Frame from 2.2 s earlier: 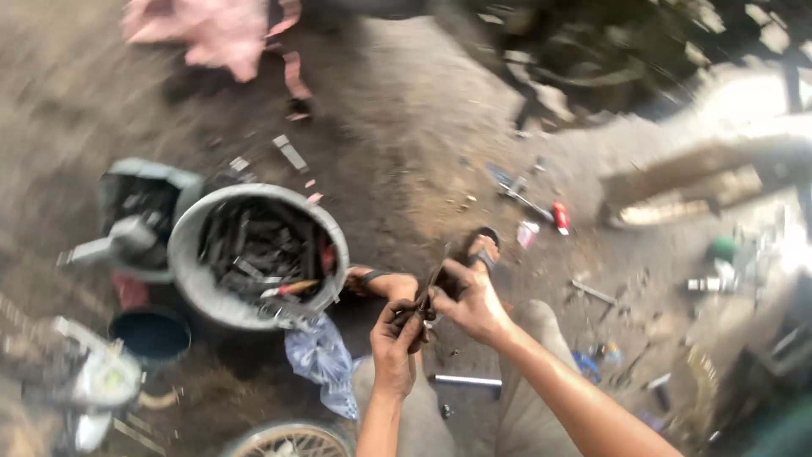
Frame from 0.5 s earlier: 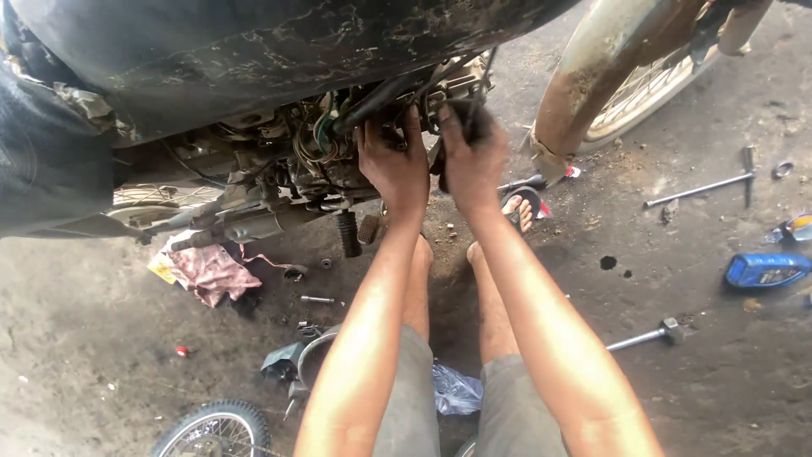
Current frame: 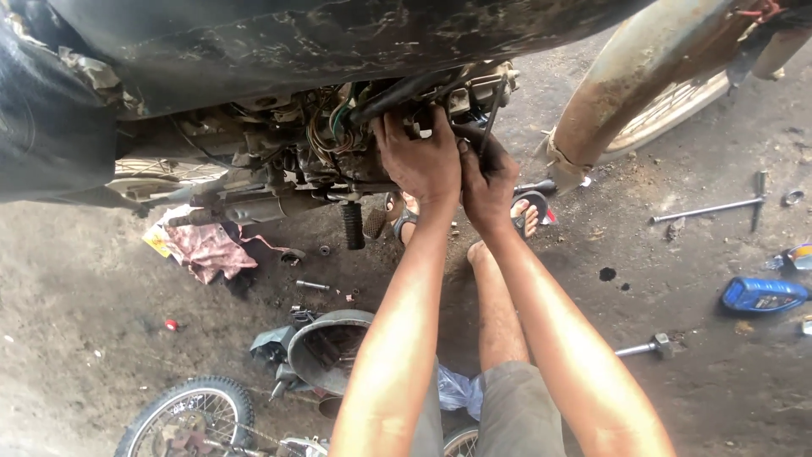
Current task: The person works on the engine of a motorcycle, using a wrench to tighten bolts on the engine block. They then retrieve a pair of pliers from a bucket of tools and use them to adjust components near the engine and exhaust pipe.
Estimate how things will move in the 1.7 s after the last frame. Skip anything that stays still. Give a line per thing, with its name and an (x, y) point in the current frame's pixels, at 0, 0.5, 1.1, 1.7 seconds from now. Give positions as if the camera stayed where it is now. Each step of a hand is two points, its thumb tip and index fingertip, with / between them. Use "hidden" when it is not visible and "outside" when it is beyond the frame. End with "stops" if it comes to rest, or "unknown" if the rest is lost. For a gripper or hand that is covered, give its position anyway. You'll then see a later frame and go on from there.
screwdriver with dark red handle: (485, 142) (488, 181) (473, 220) (468, 228)
right hand: (460, 142)/(456, 125) (468, 199)/(475, 167) (470, 244)/(474, 210) (455, 235)/(460, 205)

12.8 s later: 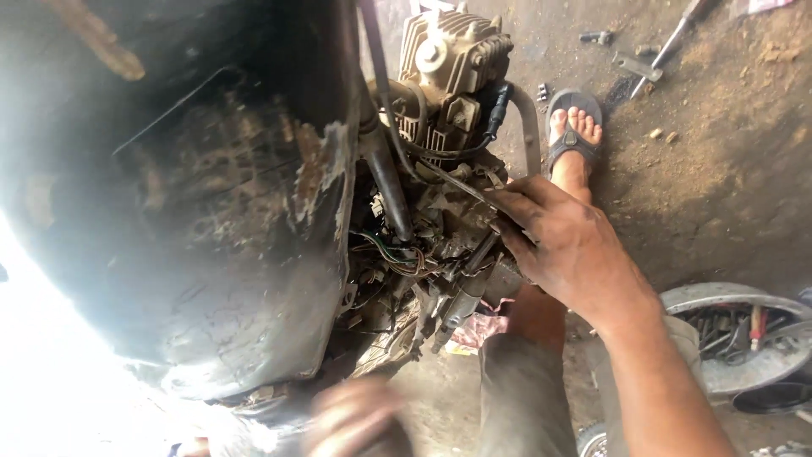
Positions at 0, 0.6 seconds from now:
left hand: (422, 410)/(427, 382) (458, 198)/(464, 205)

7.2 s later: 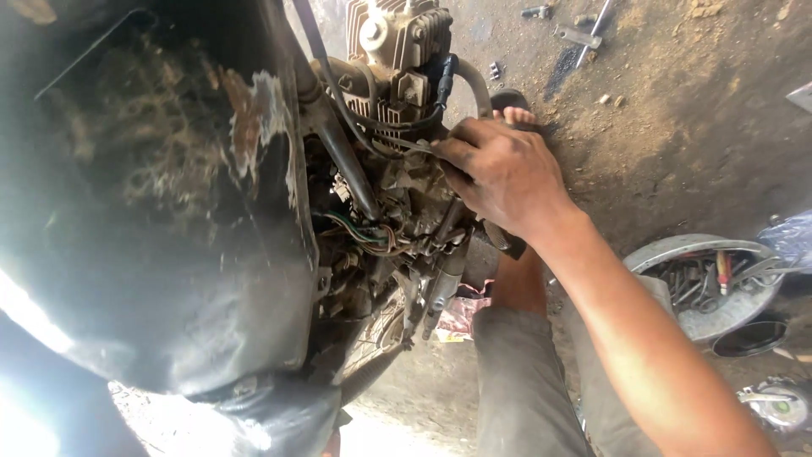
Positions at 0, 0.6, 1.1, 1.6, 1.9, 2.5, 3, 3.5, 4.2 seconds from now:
screwdriver with dark red handle: (434, 151) (432, 164) (437, 167) (433, 171) (438, 166) (447, 171) (447, 167) (446, 169) (443, 163)
right hand: (447, 164)/(445, 159) (431, 181)/(426, 160) (441, 184)/(439, 163) (438, 184)/(437, 170) (445, 170)/(439, 158) (452, 183)/(446, 152) (461, 173)/(453, 174) (458, 184)/(447, 165) (445, 165)/(441, 152)

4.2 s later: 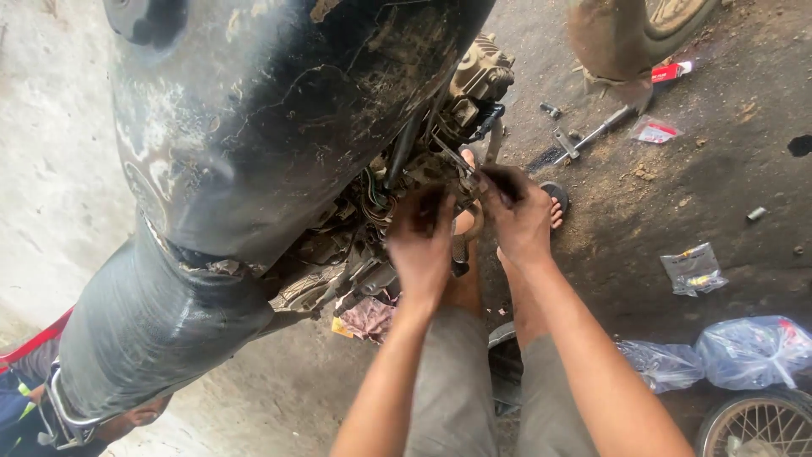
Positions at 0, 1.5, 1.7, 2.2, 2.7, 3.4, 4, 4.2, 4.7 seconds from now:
left hand: (452, 193)/(440, 188) (420, 149)/(425, 151) (419, 145)/(422, 150) (424, 153)/(425, 149) (430, 182)/(427, 174) (449, 151)/(446, 146) stops
right hand: (478, 177)/(479, 167) (467, 186)/(469, 169) (470, 187)/(471, 170) (477, 185)/(475, 166) (471, 189)/(472, 171) (475, 184)/(479, 166) (476, 195)/(480, 178) stops

